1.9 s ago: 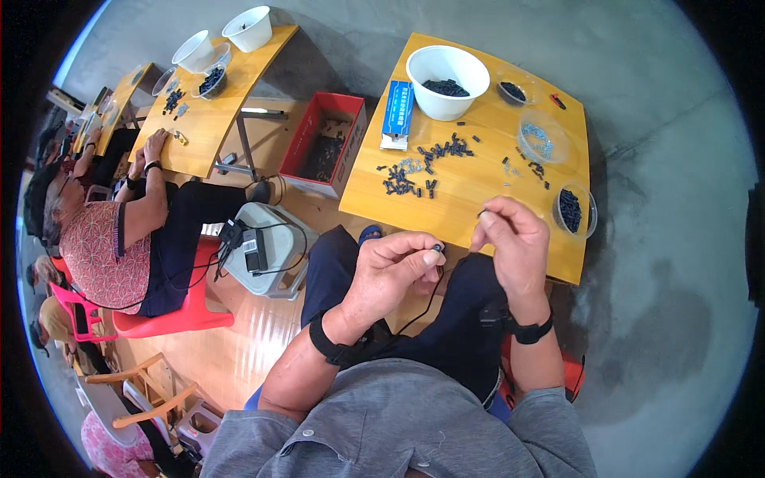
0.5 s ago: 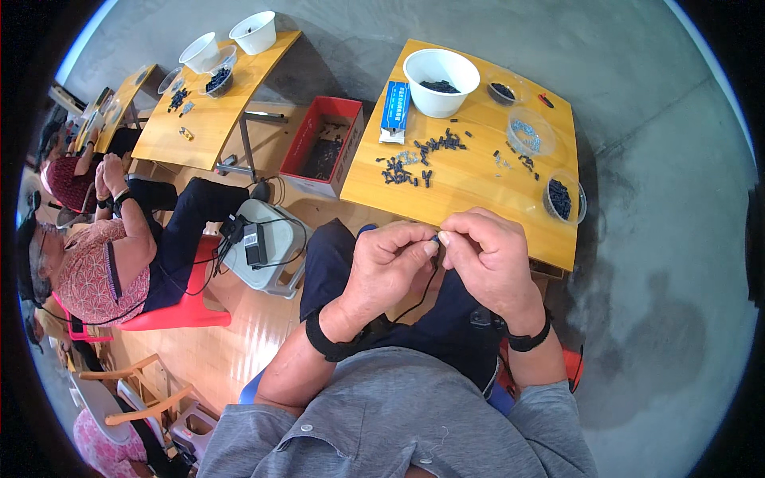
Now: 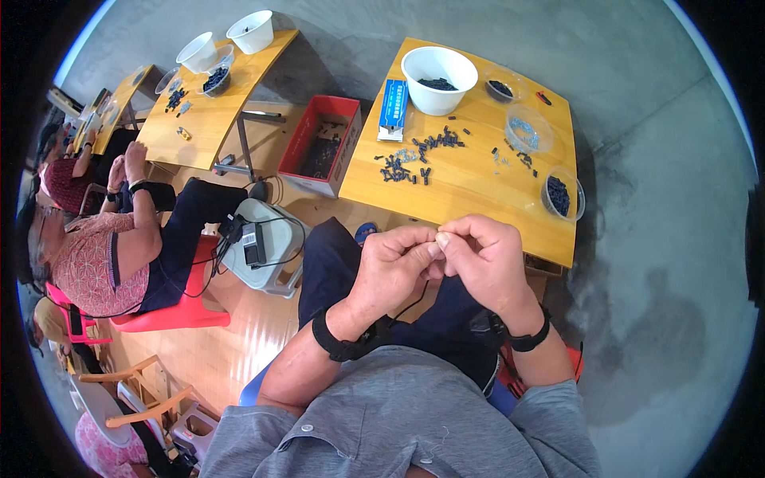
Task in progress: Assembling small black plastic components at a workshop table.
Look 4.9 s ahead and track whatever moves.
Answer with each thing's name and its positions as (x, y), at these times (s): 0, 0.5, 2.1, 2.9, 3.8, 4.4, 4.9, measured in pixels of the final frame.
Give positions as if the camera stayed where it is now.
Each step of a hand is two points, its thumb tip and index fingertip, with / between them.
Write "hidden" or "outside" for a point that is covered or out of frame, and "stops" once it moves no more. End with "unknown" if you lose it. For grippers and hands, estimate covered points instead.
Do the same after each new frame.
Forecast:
small black plastic housing: (427, 180) (427, 180) (427, 180) (427, 180) (426, 176) (428, 179) (433, 203)
left hand: (437, 245)/(446, 242) (434, 241)/(443, 242) (442, 249)/(451, 252) (440, 248)/(448, 228) (404, 239)/(407, 236) (402, 230)/(405, 227) (424, 220)/(424, 211)
right hand: (446, 233)/(444, 240) (450, 223)/(442, 232) (451, 220)/(446, 272) (524, 202)/(518, 227) (429, 185)/(437, 186) (430, 188)/(432, 192) (440, 211)/(434, 207)

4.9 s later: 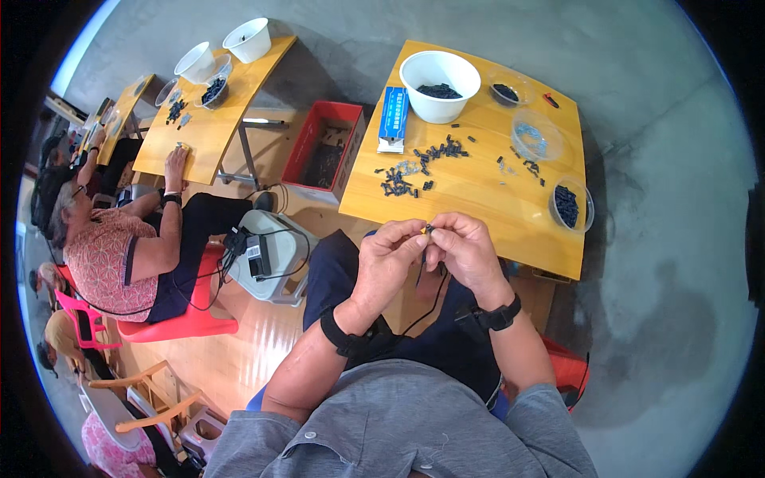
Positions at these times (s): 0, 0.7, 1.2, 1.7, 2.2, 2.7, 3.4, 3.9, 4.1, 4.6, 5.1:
small black plastic housing: (428, 228) (411, 235) (410, 247) (409, 250) (405, 247) (408, 238) (433, 271) (428, 299) (432, 305) (425, 322) (416, 344)
tiny silver metal clip: hidden hidden hidden hidden hidden hidden (440, 260) (436, 280) (438, 287) (430, 298) (428, 312)
left hand: (423, 240)/(423, 229) (404, 241)/(412, 242) (405, 254)/(410, 259) (406, 258)/(411, 263) (402, 256)/(406, 260) (408, 250)/(414, 250) (431, 268)/(436, 262) (429, 285)/(435, 282) (433, 292)/(437, 289) (428, 299)/(434, 296) (428, 315)/(434, 313)
right hand: (438, 231)/(433, 227) (472, 213)/(469, 212) (502, 184)/(502, 182) (490, 190)/(490, 186) (478, 180)/(478, 177) (483, 180)/(486, 180) (450, 256)/(442, 257) (445, 277)/(440, 278) (450, 283)/(443, 284) (442, 297)/(436, 301) (438, 311)/(429, 311)

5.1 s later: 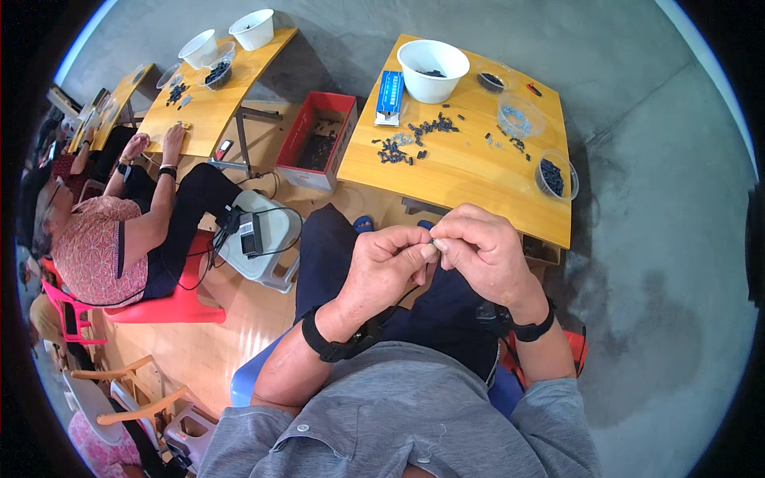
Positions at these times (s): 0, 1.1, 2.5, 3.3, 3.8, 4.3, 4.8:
small black plastic housing: (432, 243) (438, 248) (439, 229) (406, 217) (406, 220) stops
left hand: (433, 249)/(439, 249) (437, 254)/(445, 253) (436, 233)/(440, 236) (405, 220)/(408, 224) (405, 223)/(407, 226) stops
right hand: (444, 242)/(436, 240) (446, 253)/(447, 245) (478, 194)/(476, 185) (513, 145)/(511, 141) (504, 144)/(505, 140) (495, 132)/(496, 135) (486, 130)/(489, 136)

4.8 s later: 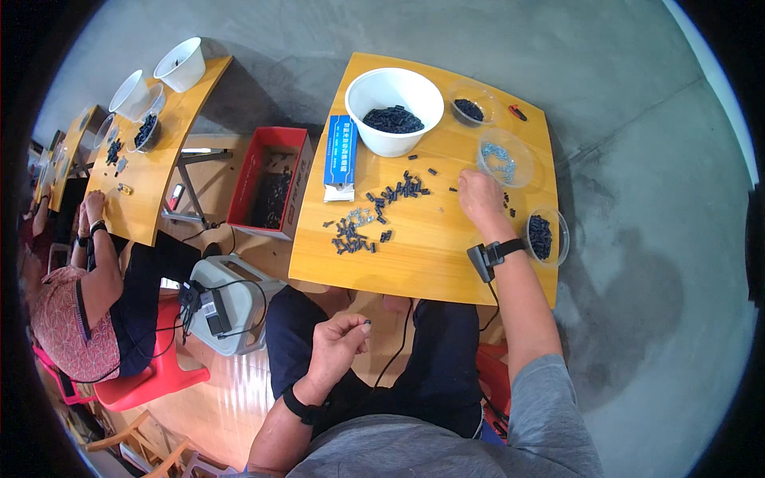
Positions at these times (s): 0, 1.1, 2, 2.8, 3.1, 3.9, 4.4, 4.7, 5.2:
small black plastic housing: (367, 321) (384, 311) (401, 360) (398, 351) (401, 348) (416, 355) (424, 379) hidden hidden
small black plastic insert: hidden (433, 237) (409, 357) hidden hidden hidden hidden hidden hidden
left hand: (367, 326)/(370, 328) (382, 320)/(388, 314) (398, 368)/(408, 359) (399, 355)/(406, 351) (404, 350)/(411, 347) (412, 365)/(419, 360) (421, 384)/(429, 388) (420, 379)/(433, 373) (424, 345)/(431, 320)
right hand: (463, 179)/(466, 184) (437, 241)/(433, 233) (419, 358)/(411, 355) (407, 355)/(406, 351) (412, 351)/(410, 347) (436, 325)/(416, 376) (434, 354)/(429, 396) (413, 351)/(384, 374) (467, 304)/(469, 330)

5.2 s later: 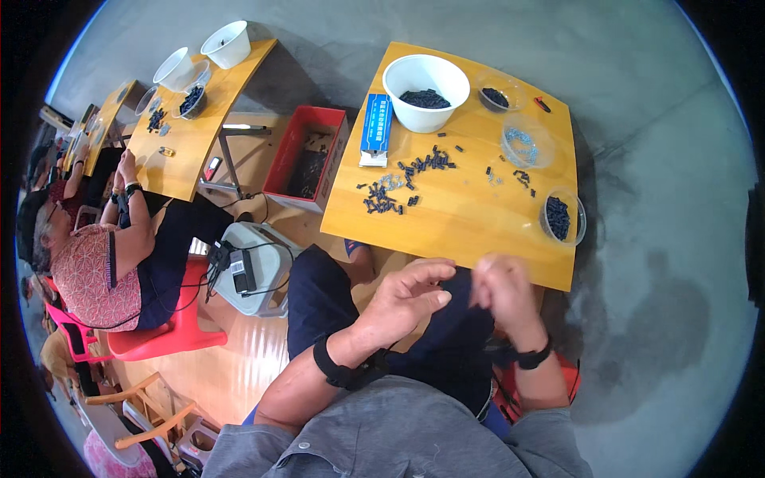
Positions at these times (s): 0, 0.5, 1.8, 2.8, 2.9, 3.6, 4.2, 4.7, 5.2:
small black plastic housing: hidden hidden (421, 220) (398, 262) (398, 262) (406, 264) (429, 238) (437, 264) (437, 284)
tiny silver metal clip: hidden hidden hidden hidden hidden hidden (462, 208) (452, 265) (442, 289)
left hand: (443, 294)/(452, 272) (414, 253)/(415, 247) (410, 233)/(416, 232) (396, 264)/(400, 269) (396, 265)/(400, 269) (403, 267)/(406, 269) (427, 243)/(432, 241) (433, 271)/(440, 268) (432, 292)/(440, 287)
right hand: (486, 260)/(487, 288) (554, 210)/(561, 219) (424, 226)/(425, 216) (503, 191)/(503, 189) (505, 191)/(504, 190) (469, 186)/(473, 187) (467, 209)/(465, 210) (465, 262)/(455, 263) (456, 286)/(445, 286)

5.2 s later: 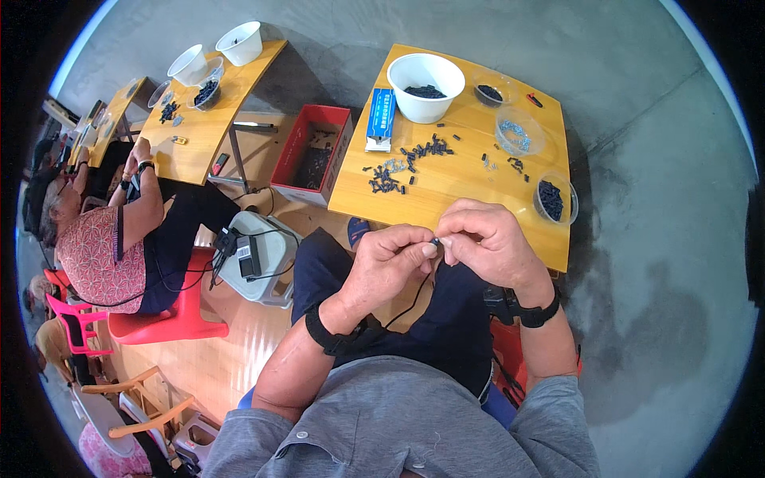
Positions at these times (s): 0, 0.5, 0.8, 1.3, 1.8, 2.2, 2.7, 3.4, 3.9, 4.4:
small black plastic housing: (435, 241) (434, 244) (433, 242) (417, 229) (415, 237) (408, 248) (412, 254) (415, 255) (417, 257) (419, 261)
tiny silver metal clip: (440, 241) (440, 243) (441, 238) (437, 235) (422, 241) (412, 244) (415, 248) (420, 252) (423, 259) (423, 261)
left hand: (431, 248)/(437, 245) (430, 251)/(437, 247) (429, 248)/(435, 246) (416, 235)/(423, 232) (409, 240)/(412, 237) (400, 249)/(406, 249) (409, 260)/(411, 262) (411, 258)/(416, 258) (414, 261)/(421, 261) (418, 265)/(423, 263)
right hand: (453, 239)/(442, 238) (454, 242)/(444, 243) (455, 238)/(449, 236) (446, 234)/(443, 230) (422, 238)/(421, 237) (417, 241)/(416, 240) (418, 253)/(417, 251) (428, 247)/(428, 246) (433, 257)/(430, 258) (431, 261)/(426, 258)

